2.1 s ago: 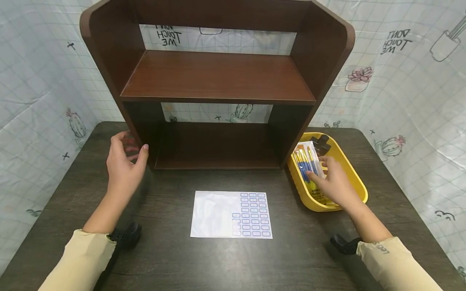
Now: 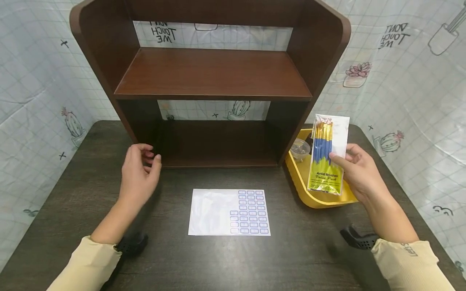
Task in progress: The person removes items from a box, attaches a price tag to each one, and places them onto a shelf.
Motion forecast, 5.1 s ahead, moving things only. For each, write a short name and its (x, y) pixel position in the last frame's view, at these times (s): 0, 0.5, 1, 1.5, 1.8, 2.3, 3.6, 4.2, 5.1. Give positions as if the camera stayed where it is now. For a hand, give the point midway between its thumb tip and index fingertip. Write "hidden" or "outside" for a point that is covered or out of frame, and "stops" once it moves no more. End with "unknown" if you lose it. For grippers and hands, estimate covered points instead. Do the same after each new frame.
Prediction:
white sheet of blue-bordered labels: (229, 212) (229, 212) (229, 212) (226, 210) (226, 210) (221, 200) (228, 170) (242, 188) (230, 195)
pack of artist paintbrushes: (328, 154) (330, 158) (294, 173) (272, 189) (265, 197) (254, 211) (253, 223) stops
small blue-bordered price sticker: (234, 213) (234, 213) (234, 213) (233, 210) (233, 210) (231, 197) (232, 169) (248, 188) (237, 193)
left hand: (166, 154) (221, 192) (230, 200) (226, 201) (227, 199) (222, 183) (217, 161) (234, 185) (236, 197)
right hand: (338, 152) (337, 157) (302, 172) (281, 185) (276, 192) (265, 205) (271, 205) (270, 200) (270, 209)

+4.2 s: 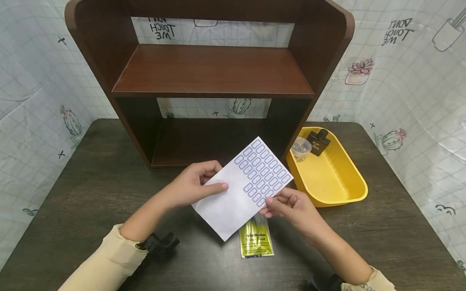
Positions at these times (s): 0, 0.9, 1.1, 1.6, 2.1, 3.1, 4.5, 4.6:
white sheet of blue-bordered labels: (242, 188) (231, 194) (232, 196) (232, 206) (231, 207) (235, 206) stops
small blue-bordered price sticker: (248, 188) (238, 193) (242, 196) (249, 203) stops
left hand: (234, 184) (237, 197) (240, 199) (247, 206) (248, 208) (250, 207) stops
right hand: (271, 200) (271, 208) (269, 203) (259, 202) stops

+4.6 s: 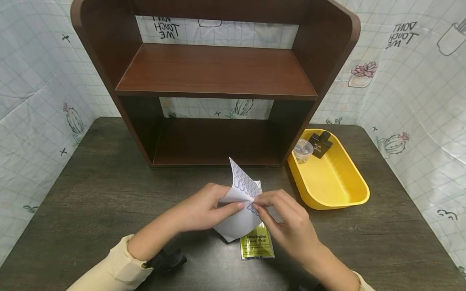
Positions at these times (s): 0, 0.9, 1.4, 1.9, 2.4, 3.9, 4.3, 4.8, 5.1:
white sheet of blue-bordered labels: (237, 205) (228, 207) (204, 210) (189, 213) (188, 219) (187, 211) stops
pack of artist paintbrushes: (256, 228) (256, 228) (256, 228) (256, 228) (256, 228) (256, 228) (251, 220) stops
left hand: (252, 205) (243, 193) (222, 191) (198, 195) (192, 198) (244, 207) (244, 205) (247, 206) (248, 206)

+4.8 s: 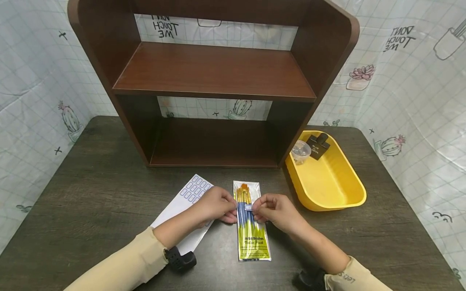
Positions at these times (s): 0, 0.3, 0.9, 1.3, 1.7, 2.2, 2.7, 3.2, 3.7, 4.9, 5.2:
pack of artist paintbrushes: (250, 221) (252, 221) (251, 220) (250, 220) (249, 219) (249, 219) (250, 219) (247, 214) (242, 202) (239, 189) (237, 190)
small blue-bordered price sticker: (248, 208) (248, 207) (247, 207) (247, 207) (247, 207) (246, 207) (245, 206) (247, 203) (241, 191) (235, 177) (233, 177)
left hand: (245, 207) (246, 207) (246, 207) (245, 208) (245, 207) (245, 207) (245, 207) (245, 201) (238, 190) (226, 179) (196, 167)
right hand: (261, 209) (260, 208) (260, 209) (260, 209) (261, 208) (258, 208) (257, 208) (260, 206) (259, 206) (251, 217) (251, 219)

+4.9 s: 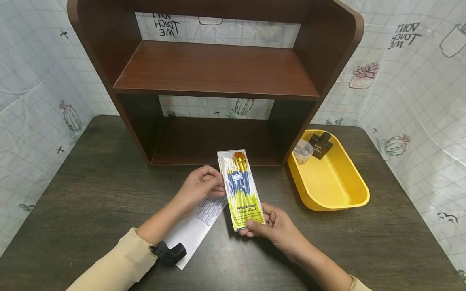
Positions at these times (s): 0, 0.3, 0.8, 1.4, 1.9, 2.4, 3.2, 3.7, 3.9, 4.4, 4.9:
pack of artist paintbrushes: (240, 190) (239, 190) (238, 185) (248, 153) (249, 102) (242, 75) (227, 61) (228, 62) (228, 63) (224, 66) (227, 67)
small blue-bordered price sticker: (237, 176) (235, 176) (232, 171) (243, 136) (244, 85) (239, 58) (225, 49) (226, 52) stops
left hand: (228, 179) (197, 167) (149, 151) (154, 140) (155, 144) stops
right hand: (253, 217) (252, 219) (253, 217) (265, 194) (260, 136) (251, 100) (233, 72) (234, 75) (236, 76) (241, 80) (252, 82)

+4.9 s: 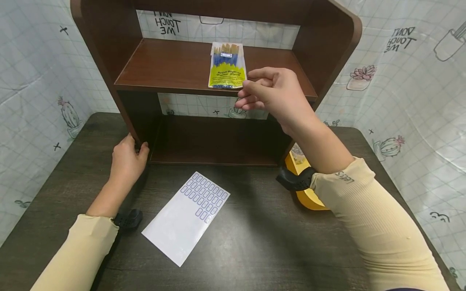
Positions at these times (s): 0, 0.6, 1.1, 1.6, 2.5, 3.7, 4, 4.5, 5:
right hand: (252, 81) (263, 96) (268, 142) (297, 150) (331, 136) (329, 144) (332, 140) (336, 133) (331, 143)

